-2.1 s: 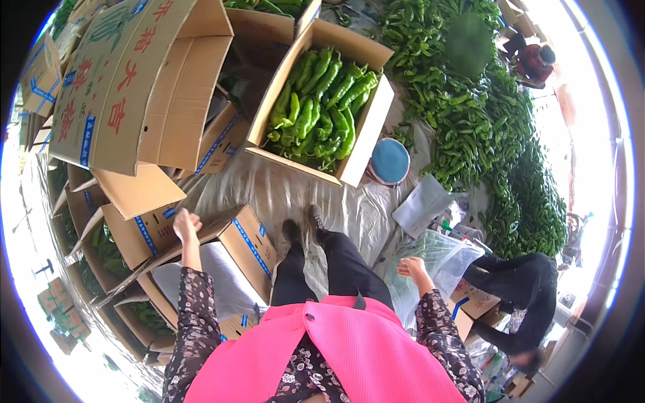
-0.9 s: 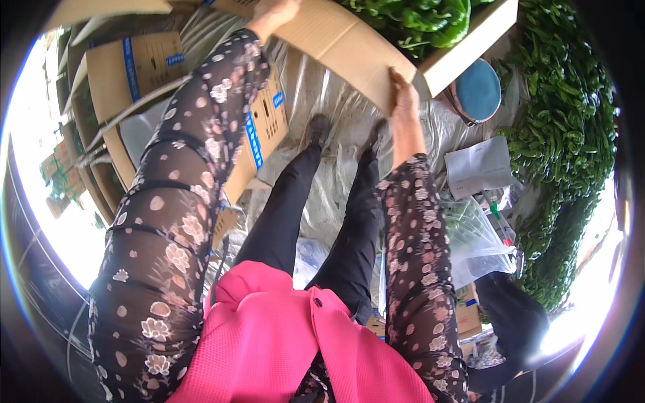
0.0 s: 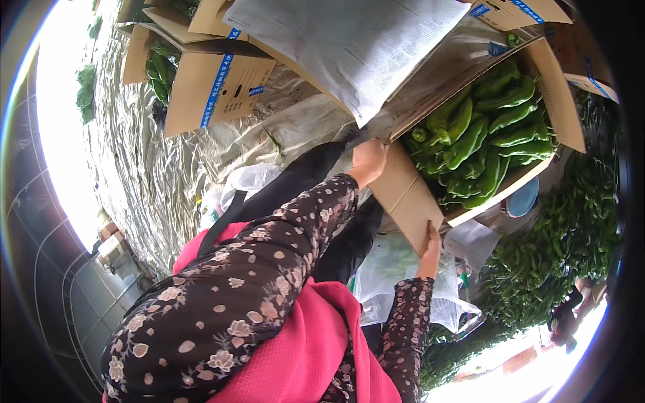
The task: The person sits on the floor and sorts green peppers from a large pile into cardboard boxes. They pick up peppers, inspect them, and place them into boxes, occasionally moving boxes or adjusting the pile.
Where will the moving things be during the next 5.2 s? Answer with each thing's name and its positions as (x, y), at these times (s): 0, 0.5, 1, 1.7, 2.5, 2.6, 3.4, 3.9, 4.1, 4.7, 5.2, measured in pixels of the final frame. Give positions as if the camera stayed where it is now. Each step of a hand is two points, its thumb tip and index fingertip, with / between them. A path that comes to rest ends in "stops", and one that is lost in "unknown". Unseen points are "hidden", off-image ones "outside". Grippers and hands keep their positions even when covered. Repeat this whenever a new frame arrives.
cardboard box full of green peppers: (477, 139) (472, 151) (420, 171) (371, 175) (340, 149) (342, 146) (370, 217) (324, 282) stops
newspaper sheet with blue print: hidden (368, 272) (368, 272) (368, 272) (368, 272) (368, 272) (368, 272) (368, 272) (368, 272) (371, 268) (337, 317)
left hand: (387, 145)/(376, 147) (396, 142)/(384, 145) (332, 139)/(321, 137) (273, 146)/(265, 142) (255, 70)/(259, 57) (251, 66)/(256, 54) (396, 214)/(382, 202) (372, 264)/(377, 255) (348, 288)/(353, 278) (380, 242)/(380, 238) (350, 309)/(351, 307)
right hand: (431, 224)/(427, 219) (428, 220)/(425, 216) (356, 221)/(358, 218) (290, 223)/(290, 219) (237, 153)/(227, 148) (234, 153)/(223, 151) (331, 288)/(328, 284) (256, 274)/(253, 267) (265, 278)/(261, 271) (290, 290)/(293, 290) (298, 293)/(297, 288)

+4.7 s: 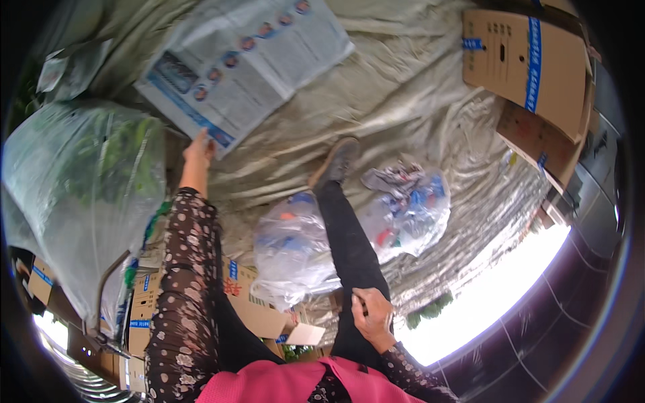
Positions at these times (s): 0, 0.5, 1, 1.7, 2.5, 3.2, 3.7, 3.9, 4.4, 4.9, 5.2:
newspaper sheet with blue print: (245, 62) (350, 109) hidden hidden (512, 90) (481, 72) (569, 78) (535, 70) (565, 126) (560, 330) hidden
open cardboard box with blue tape: (529, 69) (529, 69) (529, 69) (529, 69) (529, 69) (529, 69) (529, 69) (517, 83) (542, 84) hidden hidden
left hand: (210, 128)/(210, 137) (259, 161)/(253, 156) (616, 220)/(614, 213) unknown
right hand: (356, 296)/(357, 290) (383, 244)/(379, 240) (516, 205)/(500, 188) unknown

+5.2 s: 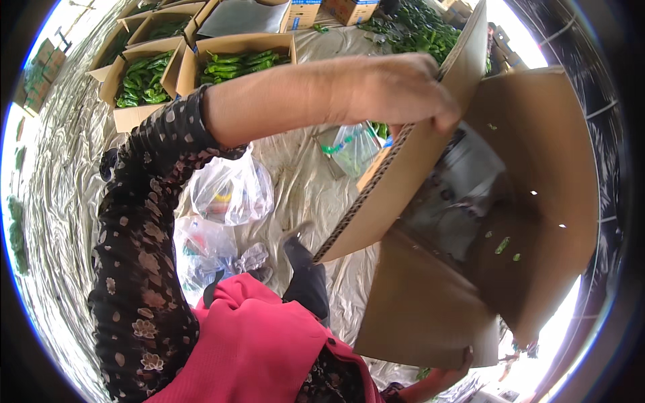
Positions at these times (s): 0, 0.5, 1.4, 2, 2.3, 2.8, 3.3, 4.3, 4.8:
newspaper sheet with blue print: (456, 191) (433, 32) (389, 22) (386, 15) (379, 18) (371, 28) (376, 29) hidden hidden
open cardboard box with blue tape: (464, 207) (442, 29) (394, 10) (385, 13) (379, 16) (370, 25) (374, 25) (371, 27) (388, 34)
left hand: (430, 130)/(435, 133) outside outside outside outside (334, 22)/(328, 18) (382, 40)/(381, 37) (381, 50)/(378, 43) (396, 49)/(393, 47)
right hand: (467, 352)/(468, 342) (551, 175)/(542, 166) (479, 50)/(474, 52) (429, 28)/(427, 30) (421, 34)/(420, 34) (389, 54)/(386, 57) (406, 84)/(401, 88) (428, 117)/(423, 121) (427, 107)/(424, 111)

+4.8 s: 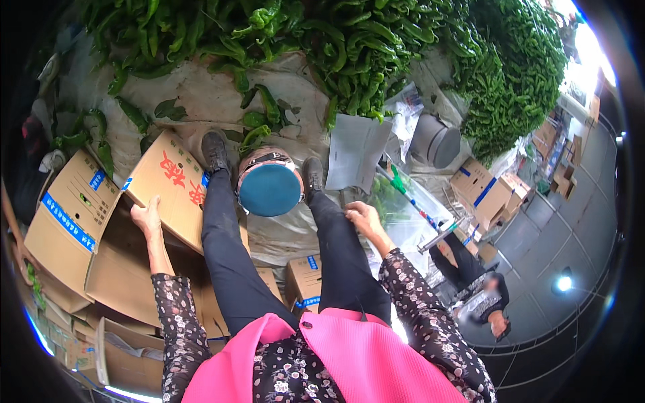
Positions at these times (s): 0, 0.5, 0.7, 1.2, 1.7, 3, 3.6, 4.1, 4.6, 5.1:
open cardboard box with blue tape: (131, 227) (131, 212) (118, 215) (117, 184) (119, 231) (122, 196) stops
small round stool with blue top: (270, 184) (270, 184) (270, 184) (262, 193) (271, 166) hidden hidden hidden hidden hidden
bunch of green peppers: hidden hidden hidden hidden hidden (270, 11) (230, 53) (230, 69) (225, 67) (256, 48)
left hand: (156, 197)/(148, 197) (155, 163)/(145, 164) (154, 160)/(139, 165) (154, 167)/(144, 163) (150, 147)/(141, 141) (237, 50)/(219, 23) (218, 44)/(235, 31) (207, 55)/(238, 45) (196, 55)/(233, 36) (241, 39)/(263, 31)
right hand: (350, 212)/(348, 207) (353, 167)/(353, 165) (303, 168)/(300, 155) (269, 195)/(262, 182) (252, 164)/(255, 154) (263, 26)/outside (238, 3)/outside (252, 76)/(232, 73) outside (283, 70)/(271, 53)

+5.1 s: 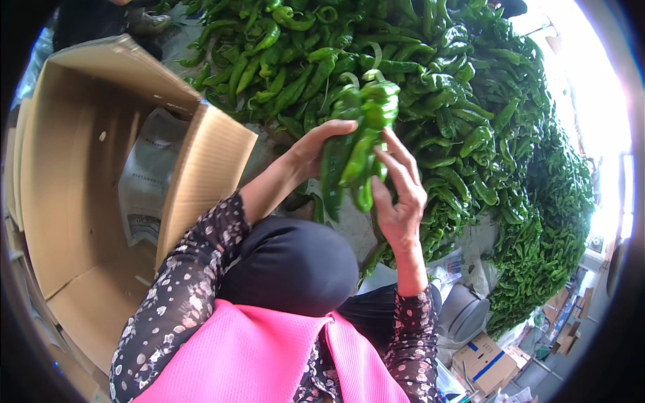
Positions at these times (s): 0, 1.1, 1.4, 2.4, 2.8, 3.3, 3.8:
bunch of green peppers: (358, 141) (155, 160) (216, 155) (209, 156) stops
bunch of green peppers: hidden hidden hidden hidden hidden (375, 66) (319, 143)
left hand: (350, 121)/(371, 128) (143, 146)/(162, 134) (221, 155)/(219, 142) (198, 180)/(195, 171) (212, 165)/(203, 151) (162, 170)/(166, 157) (329, 123)/(335, 124)
right hand: (380, 179)/(378, 151) (389, 196)/(391, 178) (413, 239)/(415, 229) (407, 262)/(406, 253) (405, 263)/(403, 254) (394, 87)/(391, 58) (332, 132)/(344, 114)

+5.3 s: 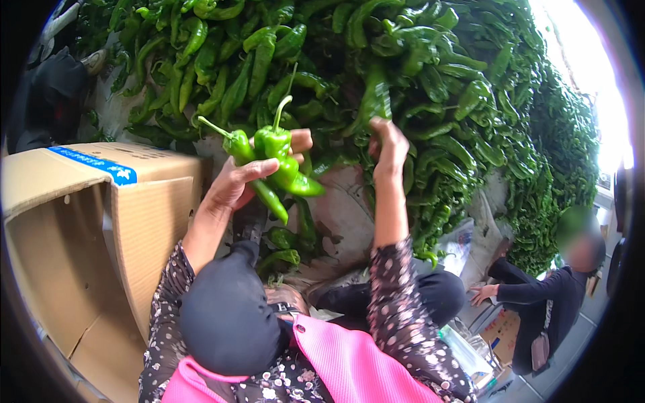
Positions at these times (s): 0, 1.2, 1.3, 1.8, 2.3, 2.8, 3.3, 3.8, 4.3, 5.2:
bunch of green peppers: (267, 164) (296, 132) (303, 135) (110, 249) (116, 197) (135, 190) (135, 190) (135, 190) hidden hidden
large green pepper: hidden (444, 88) (438, 71) (485, 106) (504, 205) (525, 212) (178, 242) (462, 207) (84, 233) hidden
long curved green pepper: hidden (404, 47) (404, 47) (435, 100) (471, 183) (465, 175) (220, 316) (159, 183) hidden hidden
left hand: (277, 167)/(298, 133) (251, 121)/(296, 119) (260, 116)/(308, 115) (154, 336)/(86, 195) (137, 199)/(120, 180) (171, 171)/(154, 156) (185, 296)/(162, 280) (148, 165)/(130, 149) (95, 243)/(104, 204) (68, 233)/(67, 213)
right hand: (379, 120)/(374, 128) (422, 100)/(437, 86) (434, 89)/(447, 75) (447, 116)/(442, 110) (486, 206)/(479, 189) (478, 245)/(491, 189) (197, 303)/(185, 229) (435, 220)/(414, 178) (119, 276)/(98, 236) (458, 170)/(471, 152)

